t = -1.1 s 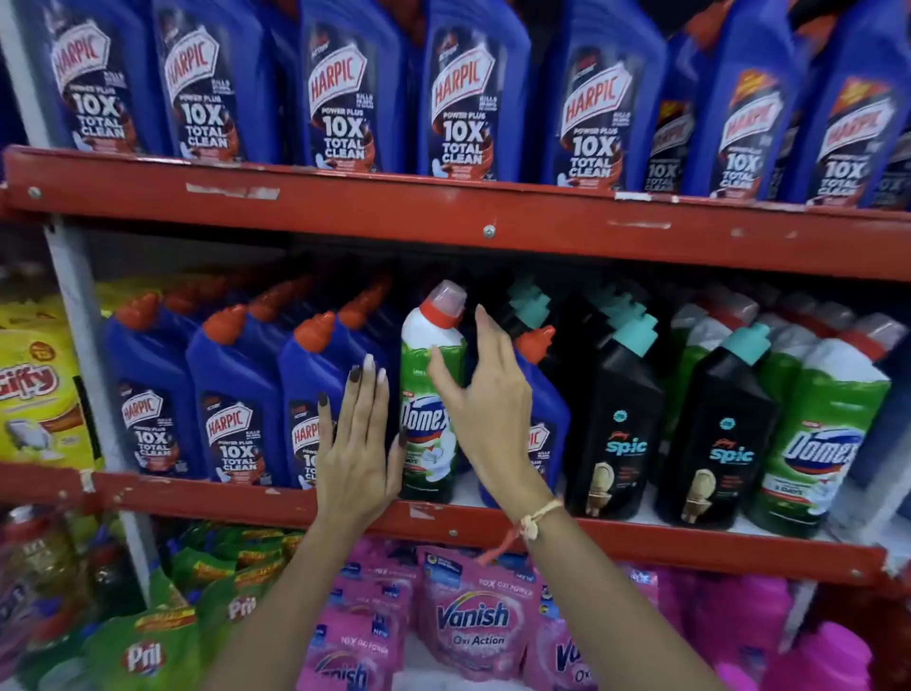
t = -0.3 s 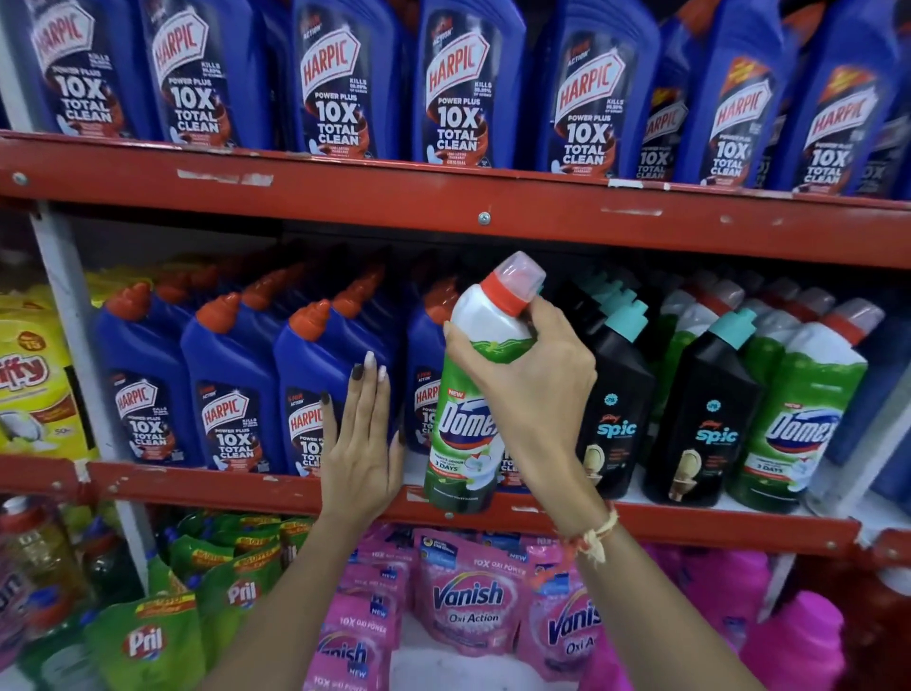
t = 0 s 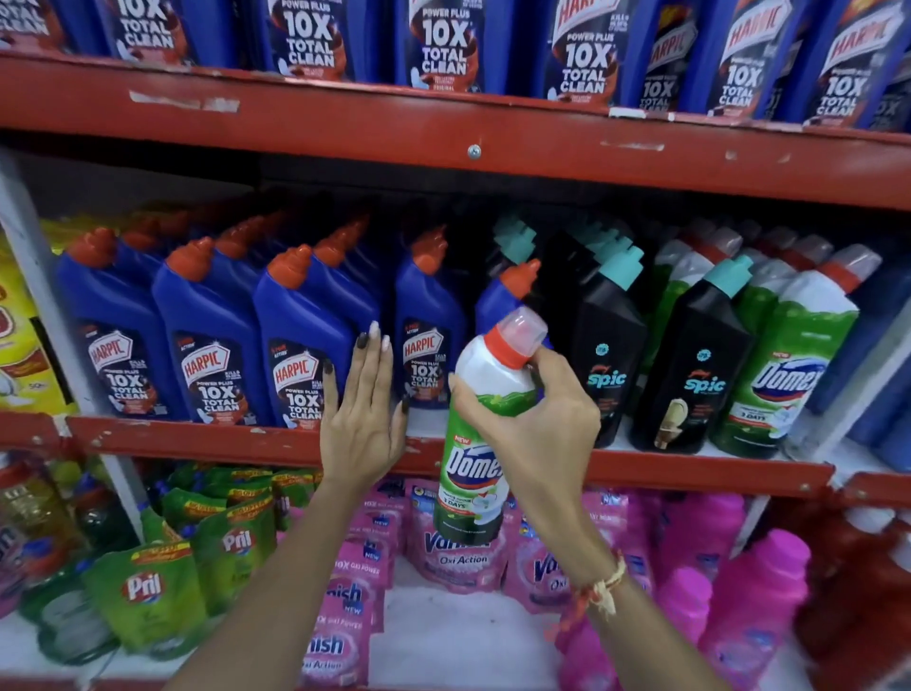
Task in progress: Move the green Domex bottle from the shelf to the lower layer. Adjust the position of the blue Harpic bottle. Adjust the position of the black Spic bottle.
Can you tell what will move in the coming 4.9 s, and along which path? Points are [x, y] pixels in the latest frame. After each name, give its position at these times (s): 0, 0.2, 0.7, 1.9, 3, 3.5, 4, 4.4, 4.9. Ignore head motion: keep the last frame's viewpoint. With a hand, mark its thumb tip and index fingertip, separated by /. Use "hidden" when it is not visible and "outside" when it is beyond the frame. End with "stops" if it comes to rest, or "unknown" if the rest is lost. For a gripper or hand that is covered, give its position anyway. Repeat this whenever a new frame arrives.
green Domex bottle: [484, 432] [478, 494] [466, 577] [478, 555] stops
blue Harpic bottle: [501, 306] [501, 306] [501, 306] [501, 306] [499, 349] [417, 346] [423, 336] stops
left hand: [398, 386]/[376, 336] [395, 387]/[375, 339] [392, 389]/[373, 340] [397, 391]/[375, 340] [396, 391]/[375, 340] [393, 390]/[368, 338] [389, 393]/[369, 338] [460, 373]/[437, 319] [461, 377]/[437, 320]
right hand: [455, 377]/[506, 347] [451, 455]/[496, 434] [441, 555]/[482, 524] [584, 331]/[649, 296] [474, 313]/[520, 293] [381, 303]/[433, 287] [432, 305]/[459, 287] [700, 298]/[741, 280] [671, 305]/[738, 291]

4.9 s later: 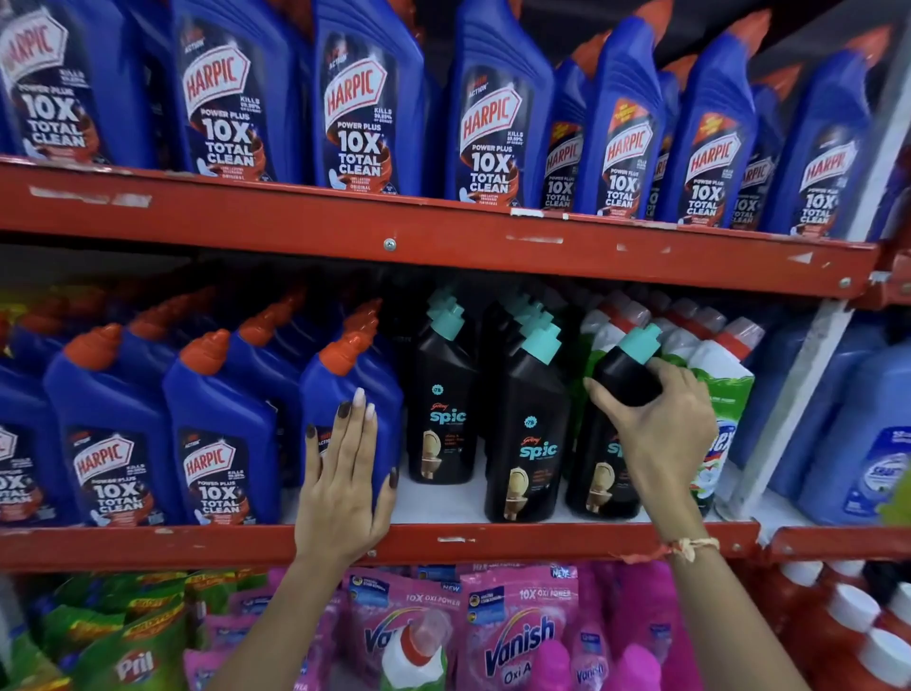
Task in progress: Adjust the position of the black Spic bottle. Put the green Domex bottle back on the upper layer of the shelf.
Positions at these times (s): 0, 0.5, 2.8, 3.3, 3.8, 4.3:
green Domex bottle: [414, 663] [414, 663] [417, 671] [533, 501] [631, 413] [621, 421]
black Spic bottle: [615, 425] [475, 394] [439, 426] stops
left hand: [391, 458]/[365, 400] [383, 455]/[362, 400] [367, 457]/[353, 408] [370, 460]/[358, 408] [379, 464]/[359, 410] [376, 465]/[360, 408]
right hand: [590, 378]/[648, 362] [444, 327]/[507, 311] [383, 675]/[446, 648] [506, 487]/[576, 457] [603, 389]/[674, 382] [595, 396]/[667, 392]

